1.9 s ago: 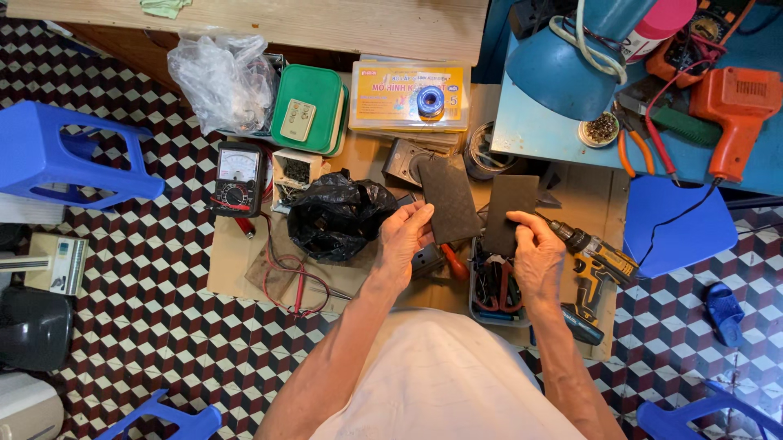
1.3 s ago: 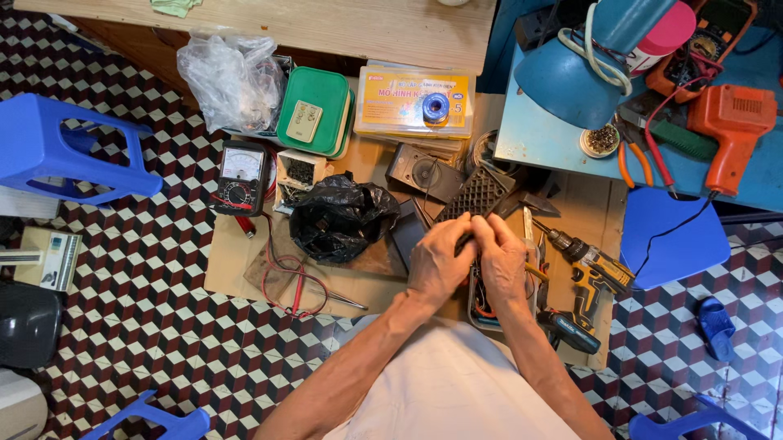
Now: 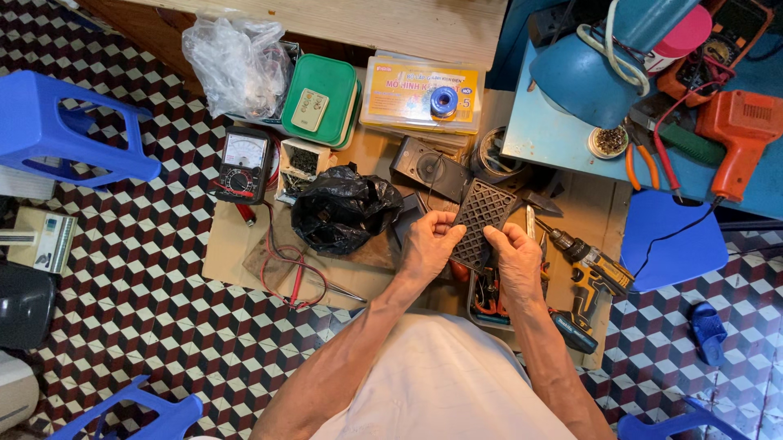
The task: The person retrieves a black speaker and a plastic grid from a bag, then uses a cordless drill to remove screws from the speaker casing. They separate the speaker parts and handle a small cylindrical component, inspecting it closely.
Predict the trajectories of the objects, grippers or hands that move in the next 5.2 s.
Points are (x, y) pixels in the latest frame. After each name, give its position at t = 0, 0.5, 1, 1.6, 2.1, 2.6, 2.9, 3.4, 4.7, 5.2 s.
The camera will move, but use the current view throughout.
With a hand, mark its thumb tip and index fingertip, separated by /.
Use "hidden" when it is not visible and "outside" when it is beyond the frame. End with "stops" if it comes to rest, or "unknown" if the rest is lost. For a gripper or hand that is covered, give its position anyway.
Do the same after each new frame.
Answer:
black plastic speaker grille: (482, 224) (432, 257) (340, 230) hidden hidden hidden hidden hidden hidden hidden
black plastic speaker grille: (485, 226) (436, 258) (341, 232) hidden hidden hidden hidden hidden hidden hidden
black plastic bag: (344, 210) (335, 206) (334, 215) (329, 206) (327, 213) stops
black speaker casing box: (410, 222) (410, 222) (410, 222) (400, 228) (425, 242) (464, 210) (469, 208) (470, 212) (428, 197) (422, 182)
black speaker front panel: hidden hidden hidden hidden (427, 244) (465, 213) (469, 211) (470, 215) (428, 199) (421, 184)
small round speaker driver: hidden hidden hidden hidden (424, 242) (465, 214) (469, 213) (470, 218) (429, 201) (421, 185)
left hand: (463, 228)/(459, 222) (335, 239)/(326, 226) (315, 271)/(320, 256) (288, 231)/(295, 203) (359, 210)/(358, 193) (438, 190)/(445, 205) (440, 187)/(443, 206) (445, 188)/(451, 191) (411, 174)/(423, 187) (397, 158)/(428, 176)
right hand: (493, 230)/(487, 228) (444, 252)/(438, 239) (350, 216)/(351, 213) (393, 262)/(424, 228) (446, 263)/(432, 255) (502, 232)/(450, 208) (498, 212)/(462, 204) (515, 218)/(454, 212) (499, 265)/(492, 260) (567, 307)/(577, 307)

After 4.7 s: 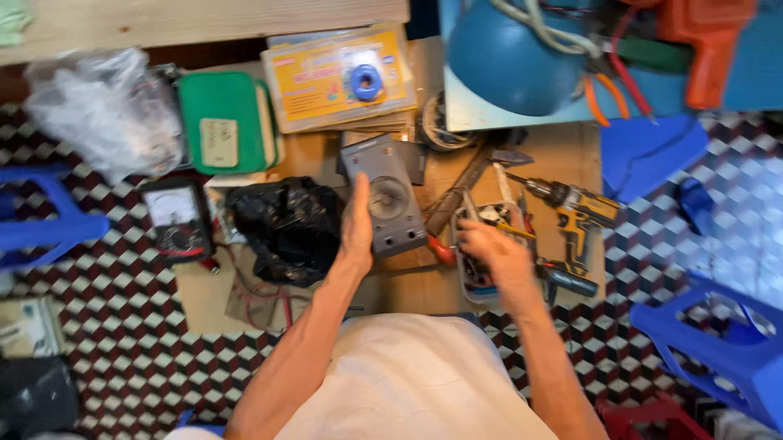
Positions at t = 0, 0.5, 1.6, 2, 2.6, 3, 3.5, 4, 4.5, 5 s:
black speaker casing box: (383, 197) (371, 189) (362, 162) (355, 179) (365, 185) (372, 193) (364, 209) (358, 214) stops
black speaker front panel: (384, 197) (370, 189) (361, 162) (354, 179) (365, 185) (374, 194) (365, 210) (358, 216) stops
small round speaker driver: (387, 198) (370, 190) (363, 167) (356, 185) (369, 191) (376, 202) (367, 216) (360, 222) stops
yellow and black cordless drill: (580, 218) (580, 218) (577, 279) (550, 276) (515, 269) (494, 265) (479, 276) (475, 283) (471, 290) (468, 297)
left hand: (355, 180)/(375, 180) (332, 171)/(375, 173) (306, 146)/(359, 135) (305, 168)/(350, 158) (316, 182)/(329, 169) (326, 181)/(348, 179) (319, 197)/(352, 197) (310, 203)/(336, 197) (305, 208)/(320, 194) (309, 207)/(327, 195)
right hand: (481, 244)/(473, 234) (559, 240)/(568, 236) (542, 288)/(549, 253) (507, 284)/(510, 263) (480, 282)/(481, 261) (466, 285)/(471, 274) (448, 297)/(457, 291) (441, 305)/(451, 299) (437, 311)/(445, 301) (432, 318)/(443, 308)

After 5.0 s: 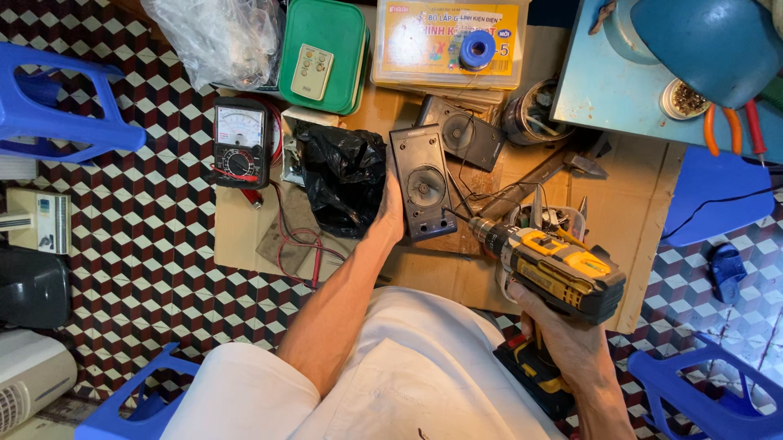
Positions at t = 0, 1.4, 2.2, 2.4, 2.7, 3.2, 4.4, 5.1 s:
black speaker casing box: (423, 182) (432, 204) (421, 214) stops
black speaker front panel: (425, 183) (433, 205) (428, 216) stops
small round speaker driver: (425, 188) (432, 210) (426, 222) stops
yellow and black cordless drill: (554, 276) (557, 255) (586, 244) (588, 243) (587, 246) (580, 247) (564, 253) (568, 248)
left hand: (383, 158)/(396, 154) (402, 170)/(413, 167) (409, 171)/(422, 209) (407, 171)/(421, 205) (408, 171)/(418, 207) (408, 173)/(417, 211) (410, 175)/(421, 211) (417, 174)/(405, 217)
right hand: (511, 288)/(518, 283) (521, 258)/(522, 241) (546, 246)/(545, 241) (547, 247)/(548, 235) (547, 246)/(543, 244) (542, 251)/(541, 245) (528, 252)/(524, 249) (530, 249)/(529, 245)

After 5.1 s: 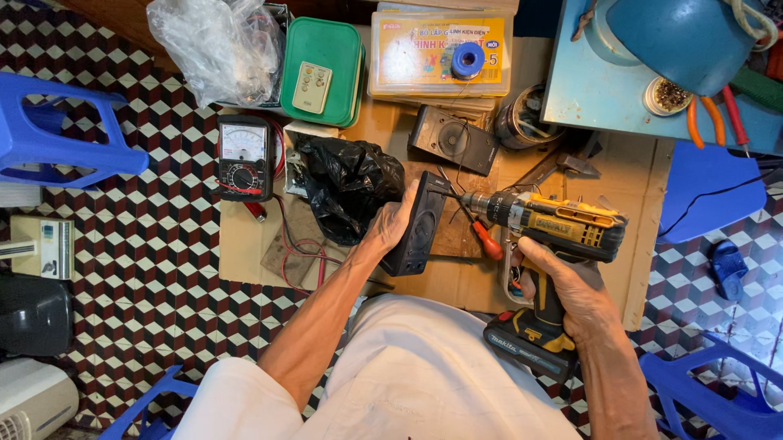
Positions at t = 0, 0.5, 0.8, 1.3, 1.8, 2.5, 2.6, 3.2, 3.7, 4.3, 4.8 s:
black speaker casing box: (415, 225) (415, 223) (411, 223) (402, 217) (396, 211) (399, 225) (404, 214) (418, 211) (413, 209) (412, 203) (415, 209)
black speaker front panel: (423, 225) (422, 223) (419, 224) (411, 218) (403, 215) (400, 226) (406, 215) (420, 212) (415, 210) (416, 202) (423, 207)
small round speaker driver: (422, 231) (421, 229) (418, 228) (410, 221) (402, 217) (400, 228) (405, 218) (422, 216) (416, 213) (418, 207) (424, 213)
yellow and black cordless drill: (558, 235) (561, 235) (558, 238) (560, 243) (668, 296) (638, 234) (647, 229) (641, 235) stops
left hand: (413, 182)/(402, 225) (408, 186)/(402, 216) (411, 183)/(398, 221) (398, 178)/(399, 210) (386, 175)/(396, 200) (371, 184)/(392, 187) (372, 184)/(390, 186) (379, 189)/(395, 175) (377, 202)/(386, 171) (372, 176)/(383, 166) (388, 173)/(416, 198)
right hand: (524, 245)/(523, 243) (527, 244)/(524, 239) (527, 246)/(522, 243) (530, 247)/(523, 237) (654, 289)/(646, 275) (619, 232)/(604, 236) (615, 240)/(614, 247) (439, 249)/(446, 241) (428, 244)/(432, 240) (432, 230)/(436, 224) (434, 233)/(438, 228)

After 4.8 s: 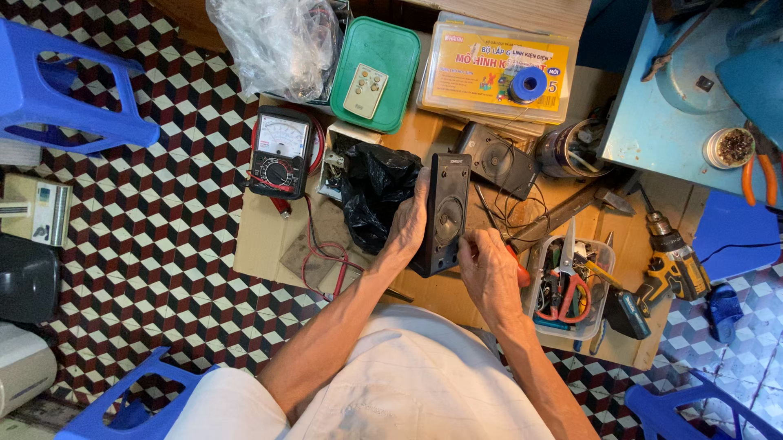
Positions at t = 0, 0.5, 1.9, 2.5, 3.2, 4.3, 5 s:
black speaker casing box: (440, 215) (440, 221) (418, 221) (418, 216) (427, 222) (443, 234) (462, 295)
black speaker front panel: (449, 214) (449, 220) (423, 221) (423, 217) (432, 223) (480, 209) (477, 223)
small round speaker driver: (449, 220) (447, 225) (423, 224) (424, 221) (433, 227) hidden hidden
left hand: (421, 176)/(440, 203) (429, 177)/(443, 200) (389, 185)/(402, 193) (384, 196)/(391, 174) (395, 185)/(419, 185) (427, 193)/(450, 212) (469, 201)/(482, 198)
right hand: (462, 242)/(467, 237) (456, 188)/(461, 181) (478, 185)/(475, 177) (455, 259)/(457, 253) (453, 251)/(459, 249) (463, 226)/(472, 233) (492, 211)/(481, 206)

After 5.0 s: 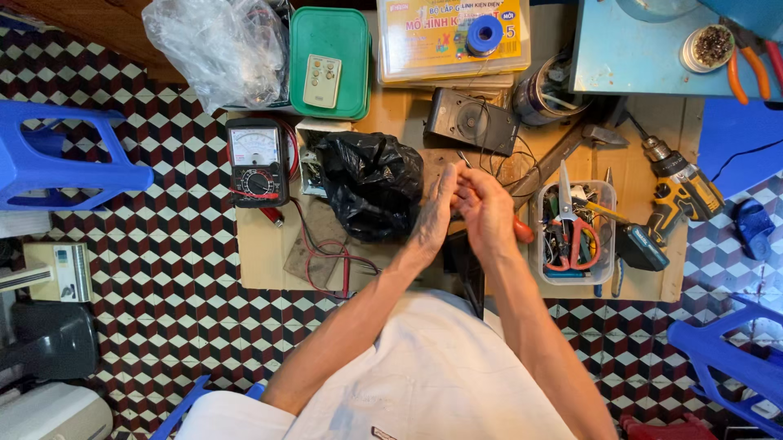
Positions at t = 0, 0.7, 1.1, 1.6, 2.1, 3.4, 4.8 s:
black speaker casing box: (464, 266) (463, 258) (440, 207) (384, 155) (392, 154) stops
black speaker front panel: (465, 192) (466, 206) (470, 228) (479, 207) (494, 177) (479, 136) (479, 136)
small round speaker driver: hidden (420, 219) (420, 219) (420, 219) (420, 219) (653, 109) (669, 69)
left hand: (448, 170)/(464, 166) (441, 257)/(442, 240) (414, 208)/(412, 187) (359, 163)/(356, 151) (382, 178)/(386, 157) (595, 150)/(567, 92) (601, 100)/(595, 70)
right hand: (476, 177)/(465, 174) (483, 254)/(480, 252) (468, 248)/(468, 252) (485, 232)/(481, 238) (510, 203)/(515, 200) (614, 146)/(637, 109) (623, 108)/(646, 79)

